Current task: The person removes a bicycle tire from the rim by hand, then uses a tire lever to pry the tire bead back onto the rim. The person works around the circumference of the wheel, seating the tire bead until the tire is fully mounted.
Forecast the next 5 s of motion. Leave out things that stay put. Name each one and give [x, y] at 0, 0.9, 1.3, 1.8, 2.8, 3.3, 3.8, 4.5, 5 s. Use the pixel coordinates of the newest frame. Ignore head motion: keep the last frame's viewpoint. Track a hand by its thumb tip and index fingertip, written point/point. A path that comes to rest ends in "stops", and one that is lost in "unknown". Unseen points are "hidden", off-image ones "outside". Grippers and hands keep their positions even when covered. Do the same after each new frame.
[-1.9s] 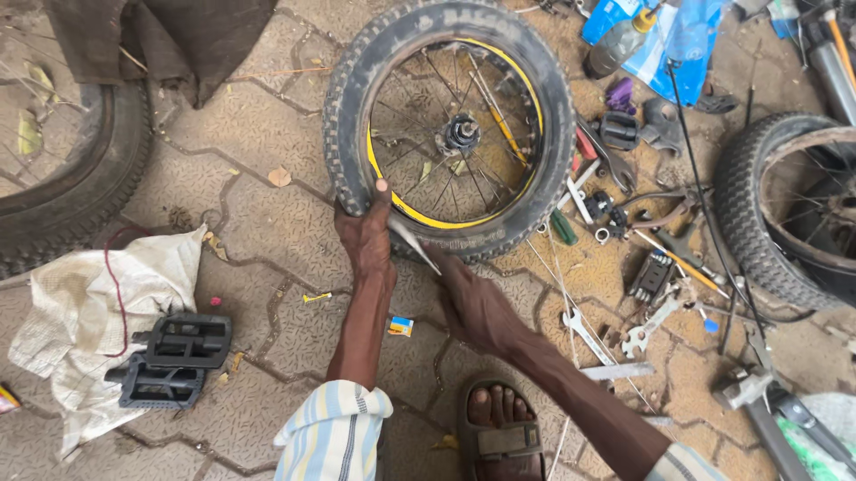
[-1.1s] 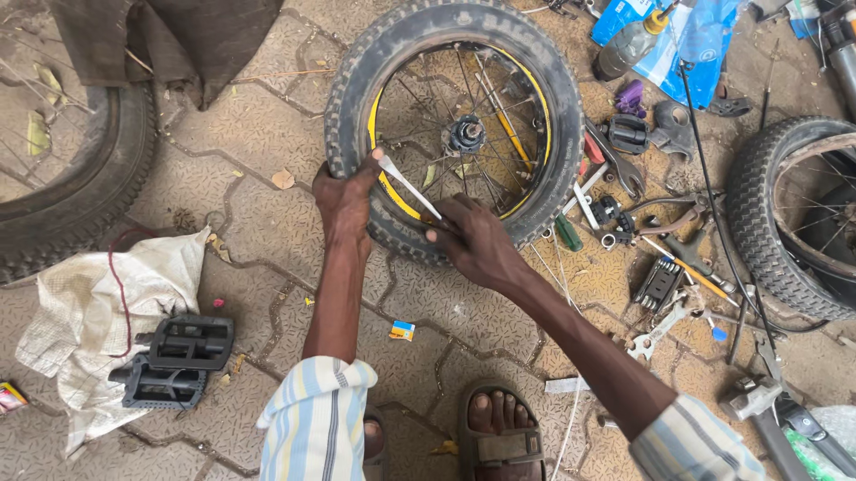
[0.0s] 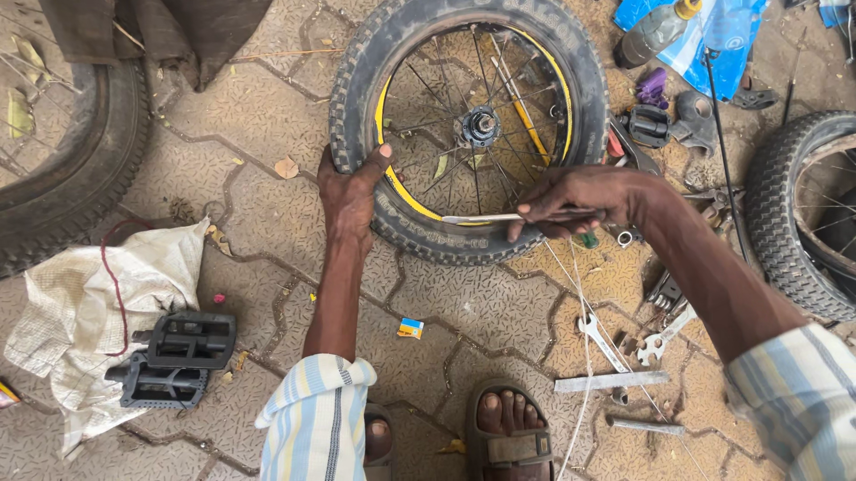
flat screwdriver with dark red handle: [519, 216] [463, 282] [471, 282] [470, 226] [513, 234] [504, 207] [444, 254] [466, 245] [454, 184]
left hand: [389, 152]/[364, 134] [392, 150]/[372, 135] [386, 138]/[365, 124] [389, 120]/[369, 116] [381, 134]/[356, 114] [380, 138]/[357, 120] [387, 137]/[356, 115] [386, 130]/[381, 130] [385, 122]/[378, 120]
right hand: [524, 219]/[512, 236] [457, 300]/[463, 259] [473, 297]/[465, 257] [457, 237]/[459, 221] [506, 248]/[496, 217] [507, 209]/[481, 214] [442, 286]/[431, 249] [467, 270]/[464, 229] [433, 228]/[428, 202]

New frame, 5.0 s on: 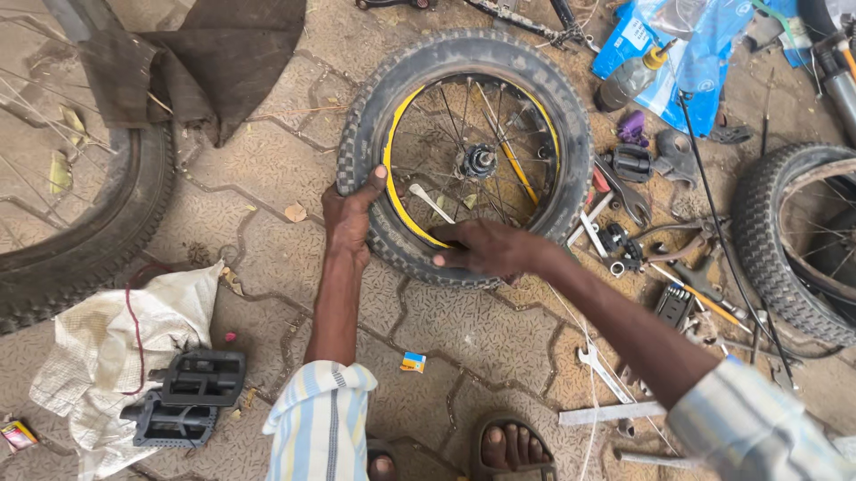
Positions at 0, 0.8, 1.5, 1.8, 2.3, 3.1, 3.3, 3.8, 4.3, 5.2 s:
flat screwdriver with dark red handle: [452, 223] [441, 221] [515, 276] [518, 266] [511, 262] [501, 254] [492, 260] [507, 262] [506, 238] [508, 274]
left hand: [386, 169]/[380, 167] [385, 201]/[363, 200] [377, 197]/[370, 192] [376, 197]/[368, 191] [377, 192]/[368, 188] [381, 153]/[367, 159] [371, 152]/[358, 160] [424, 234]/[380, 217] [423, 232]/[378, 216] [397, 190]/[357, 193]
right hand: [433, 265]/[428, 241] [412, 267]/[419, 241] [507, 294]/[498, 280] [517, 277]/[491, 265] [465, 287]/[464, 277] [482, 295]/[497, 226] [468, 306]/[481, 244] [501, 285]/[489, 258] [520, 244]/[504, 246] [505, 298]/[494, 262]

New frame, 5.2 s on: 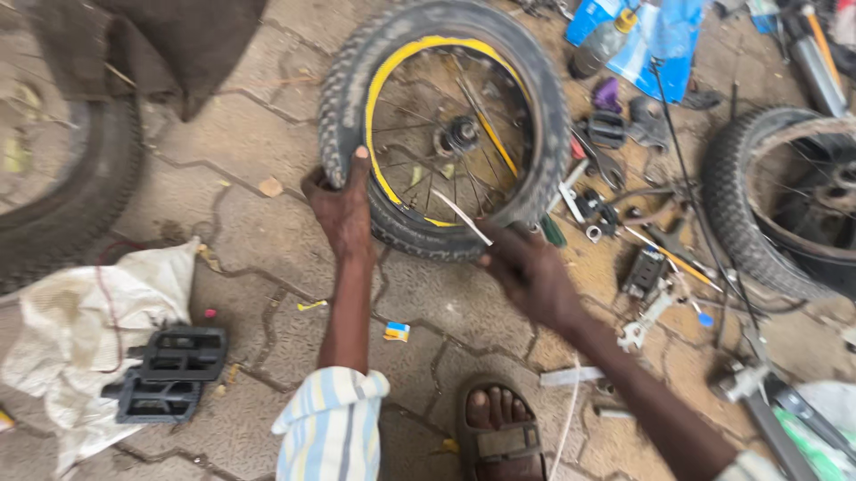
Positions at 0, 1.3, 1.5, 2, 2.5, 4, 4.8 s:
flat screwdriver with dark red handle: [487, 240] [502, 262] [503, 236] [481, 200] [451, 265] [430, 261] [475, 205]
left hand: [373, 160]/[333, 166] [359, 164]/[342, 165] [373, 161]/[344, 171] [409, 200]/[365, 194] [409, 195]/[369, 190] [403, 193]/[374, 186] [395, 195]/[369, 189]
right hand: [485, 264]/[472, 229] [507, 278]/[488, 239] [508, 246]/[489, 227] [492, 202]/[473, 205] [462, 324]/[454, 267] [434, 318]/[439, 264] [483, 202]/[470, 208]

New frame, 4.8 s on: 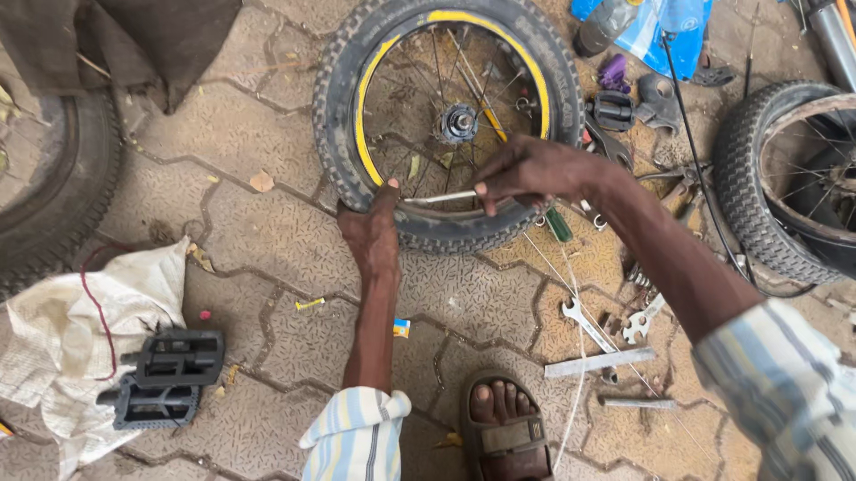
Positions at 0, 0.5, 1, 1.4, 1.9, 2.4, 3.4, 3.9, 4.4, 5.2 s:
flat screwdriver with dark red handle: [475, 194] [451, 219] [428, 244] [509, 258] [577, 220] [731, 235] [668, 202] [608, 145] [615, 148] [474, 200]
yellow hacksaw with green handle: [502, 135] [502, 135] [502, 135] [502, 135] [508, 143] [629, 215] [646, 215] stops
left hand: [391, 185]/[364, 178] [388, 183]/[371, 188] [367, 181]/[363, 174] [353, 164]/[333, 162] outside outside [390, 146]/[406, 111] outside [389, 48]/[348, 62] [391, 54]/[366, 45]
right hand: [483, 191]/[471, 196] [432, 211]/[440, 199] [429, 301]/[432, 244] [499, 268]/[501, 254] [564, 230]/[567, 210] [700, 236]/[707, 228] [640, 196]/[643, 189] [622, 178]/[611, 140] [644, 169]/[598, 139] [483, 203]/[464, 202]

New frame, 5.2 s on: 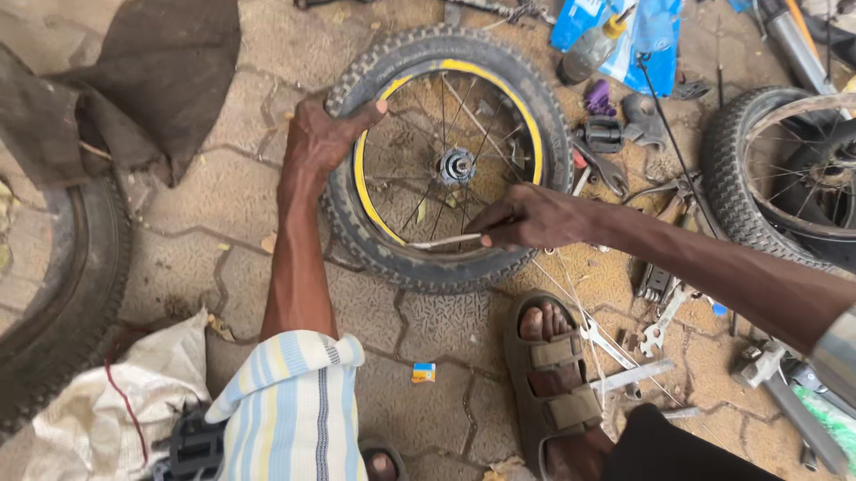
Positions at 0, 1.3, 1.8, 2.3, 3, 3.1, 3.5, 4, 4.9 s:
flat screwdriver with dark red handle: [481, 237] [459, 265] [487, 234] [431, 277] [480, 259] [488, 251] [488, 216] [449, 280] [518, 239]
left hand: [390, 110]/[361, 99] [380, 82]/[320, 67] [352, 170]/[348, 177] [354, 173]/[346, 176] [339, 118]/[334, 142] [362, 153]/[348, 160] [364, 175]/[356, 180] [366, 172]/[362, 180] [365, 171]/[347, 174]
right hand: [491, 240]/[471, 239] [456, 293]/[450, 258] [499, 243]/[474, 235] [441, 313]/[428, 286] [481, 276]/[464, 245] [488, 265]/[466, 243] [502, 227]/[473, 226] [458, 312]/[441, 281] [528, 255]/[501, 244]

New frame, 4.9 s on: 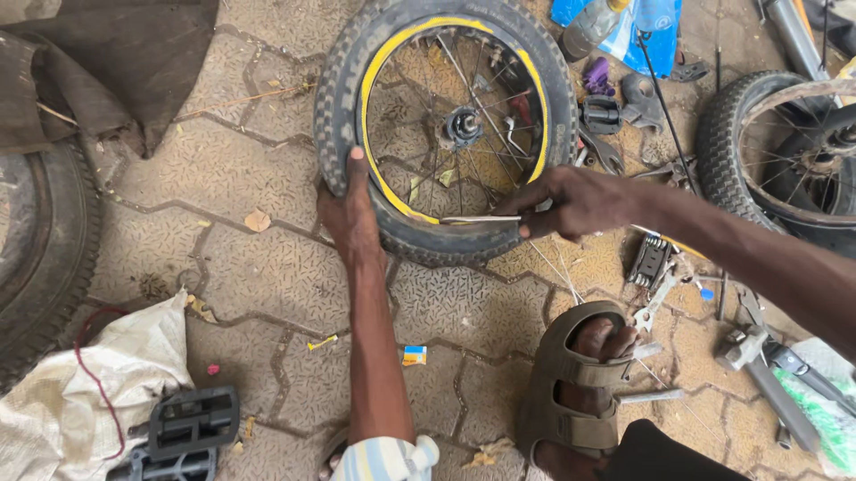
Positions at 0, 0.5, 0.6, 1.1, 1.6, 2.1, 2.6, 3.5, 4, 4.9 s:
flat screwdriver with dark red handle: [515, 218] [459, 213] [462, 219] [457, 272] [479, 321] [437, 388] stops
left hand: [355, 144]/[336, 148] [358, 147]/[345, 160] [358, 145]/[349, 157] [363, 144]/[348, 148] [332, 75]/[334, 119] [346, 138]/[337, 140] [351, 134]/[340, 130] [362, 164]/[349, 152] [362, 123]/[318, 133] [366, 155]/[341, 171]
right hand: [524, 235]/[495, 224] [481, 209]/[478, 208] [494, 224]/[459, 221] [457, 317]/[446, 292] [495, 327]/[490, 324] [416, 247]/[419, 209] [415, 249]/[429, 211] [410, 249]/[413, 212] [377, 245]/[385, 198] [415, 201]/[395, 172]

